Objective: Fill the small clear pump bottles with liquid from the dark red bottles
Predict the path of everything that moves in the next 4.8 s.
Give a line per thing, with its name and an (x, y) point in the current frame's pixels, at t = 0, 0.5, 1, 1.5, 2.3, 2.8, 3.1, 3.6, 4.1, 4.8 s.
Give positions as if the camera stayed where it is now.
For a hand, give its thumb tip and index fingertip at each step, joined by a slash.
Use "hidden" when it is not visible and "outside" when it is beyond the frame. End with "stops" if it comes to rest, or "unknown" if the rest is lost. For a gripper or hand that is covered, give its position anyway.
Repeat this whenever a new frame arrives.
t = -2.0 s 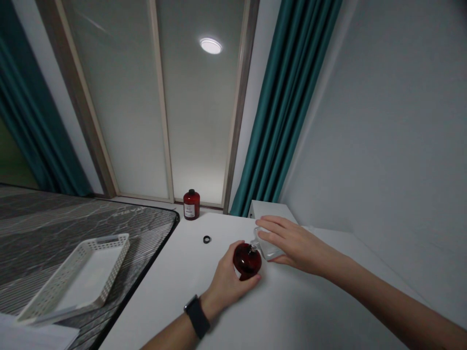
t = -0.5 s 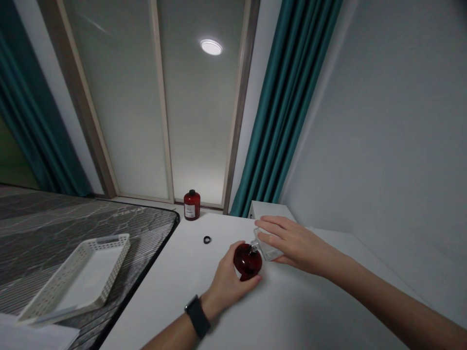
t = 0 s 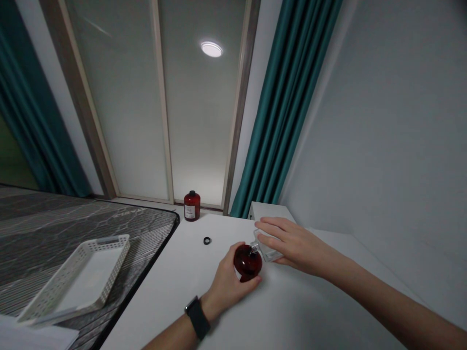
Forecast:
dark red bottle without cap: (247, 262) (248, 262) (248, 263) (248, 262) (247, 264) (246, 260) (245, 258) (240, 255) (237, 253) (243, 259)
left hand: (255, 277)/(246, 244) (256, 277)/(246, 244) (257, 278)/(247, 245) (256, 278)/(247, 245) (257, 279)/(247, 245) (255, 273)/(245, 243) (253, 271)/(243, 242) (249, 265)/(239, 239) (244, 262)/(236, 237) (248, 270)/(244, 243)
right hand: (272, 262)/(256, 239) (272, 260)/(255, 241) (272, 260)/(254, 239) (272, 260)/(252, 238) (271, 259)/(257, 236) (269, 252)/(270, 226) (262, 253)/(268, 237) (258, 261)/(264, 246) (259, 259)/(264, 244) (267, 255)/(275, 237)

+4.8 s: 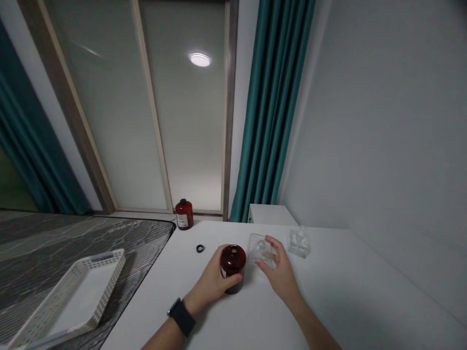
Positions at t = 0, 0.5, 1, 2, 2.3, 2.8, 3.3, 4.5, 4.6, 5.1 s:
dark red bottle without cap: (233, 265) (244, 280) (245, 280) (245, 280) (244, 277) (247, 255) (249, 249) stops
small clear square bottle: (262, 251) (262, 245) (254, 234) (234, 221) (231, 218) (232, 218) (236, 212) (246, 215) stops
left hand: (238, 276)/(234, 248) (236, 272)/(244, 256) (237, 237)/(239, 227) (229, 228)/(228, 209) (228, 225)/(226, 209) (227, 222)/(225, 208) (231, 219)/(226, 203) (243, 225)/(242, 203) stops
right hand: (258, 259)/(266, 239) (260, 255)/(269, 237) (251, 247)/(259, 225) (261, 249)/(256, 228) (252, 299)/(238, 262) (249, 265)/(241, 242) (258, 224)/(256, 209) (255, 226)/(253, 209) stops

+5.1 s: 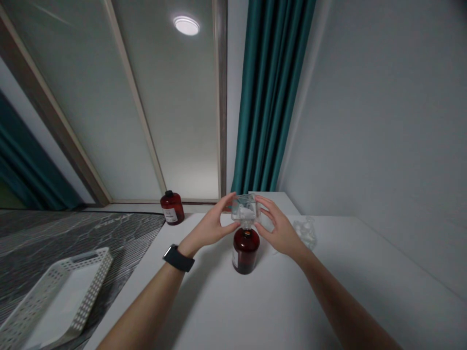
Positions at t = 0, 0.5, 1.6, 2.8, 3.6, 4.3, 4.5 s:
left hand: (241, 223)/(239, 193) (241, 224)/(240, 194) (241, 223)/(242, 194) (241, 224)/(244, 195) (241, 224)/(245, 197) (241, 225)/(247, 202) (240, 224)/(247, 204)

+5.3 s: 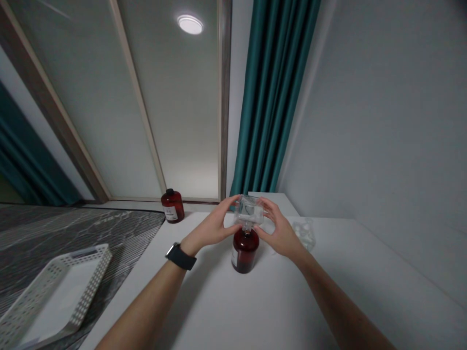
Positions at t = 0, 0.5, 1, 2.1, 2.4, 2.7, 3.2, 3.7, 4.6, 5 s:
small clear square bottle: (248, 211) (244, 208) (246, 209) (249, 212) (250, 213) (249, 212) (250, 214) (248, 209) (228, 204) (212, 230)
left hand: (242, 225)/(242, 196) (238, 221)/(246, 193) (237, 223)/(246, 193) (238, 224)/(249, 200) (239, 224)/(248, 202) (238, 224)/(249, 203) (236, 225)/(249, 206) (240, 223)/(247, 197) (221, 209)/(218, 201) (202, 229)/(202, 222)
right hand: (255, 226)/(259, 199) (258, 223)/(258, 197) (259, 223)/(257, 196) (263, 225)/(258, 196) (262, 226)/(257, 199) (262, 225)/(256, 200) (262, 225)/(257, 204) (260, 224)/(258, 198) (258, 230)/(252, 222) (246, 255)/(242, 230)

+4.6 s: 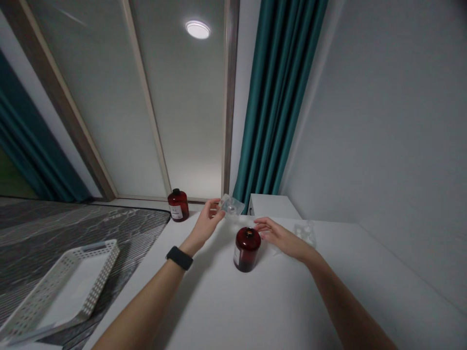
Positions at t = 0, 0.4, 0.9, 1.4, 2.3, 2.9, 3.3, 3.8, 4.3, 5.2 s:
dark red bottle without cap: (247, 249) (245, 250) (246, 252) (247, 251) (248, 235) stops
small clear square bottle: (231, 205) (216, 229) (214, 234) (217, 241) (225, 255) (238, 276) (242, 272) stops
white pump head with tube: (273, 250) (273, 250) (273, 250) (273, 250) (273, 250) (273, 250) (273, 250) (273, 250) (278, 252) (284, 244)
left hand: (225, 210)/(221, 202) (206, 228)/(206, 222) (206, 234)/(203, 227) (205, 237)/(207, 233) (218, 248)/(221, 244) (232, 264)/(236, 262) (235, 284)/(238, 259) stops
right hand: (260, 231)/(254, 223) (248, 254)/(245, 231) (249, 253)/(246, 231) (249, 251)/(245, 228) (260, 232)/(262, 213) (246, 295)/(242, 256) (247, 292)/(248, 258) (259, 267)/(255, 249) (278, 260)/(270, 239) (281, 247)/(279, 241)

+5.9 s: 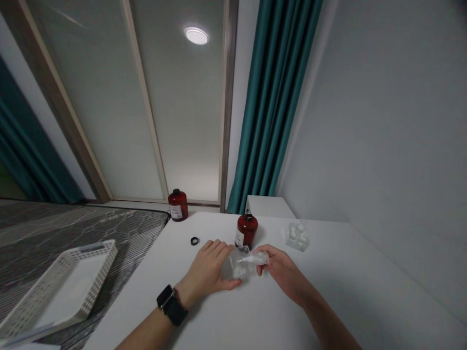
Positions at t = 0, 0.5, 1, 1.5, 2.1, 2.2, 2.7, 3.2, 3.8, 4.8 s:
white pump head with tube: (257, 259) (251, 263) (248, 262) stops
left hand: (240, 281)/(237, 253) (239, 285)/(241, 258) (239, 289)/(243, 259) stops
right hand: (263, 257)/(255, 257) (250, 260)/(246, 259) (249, 270)/(249, 242) (248, 270)/(249, 242) (248, 276)/(249, 241) (248, 276)/(249, 241) (249, 277)/(248, 243) (249, 278)/(246, 244) (250, 276)/(248, 244) (246, 269)/(248, 242)

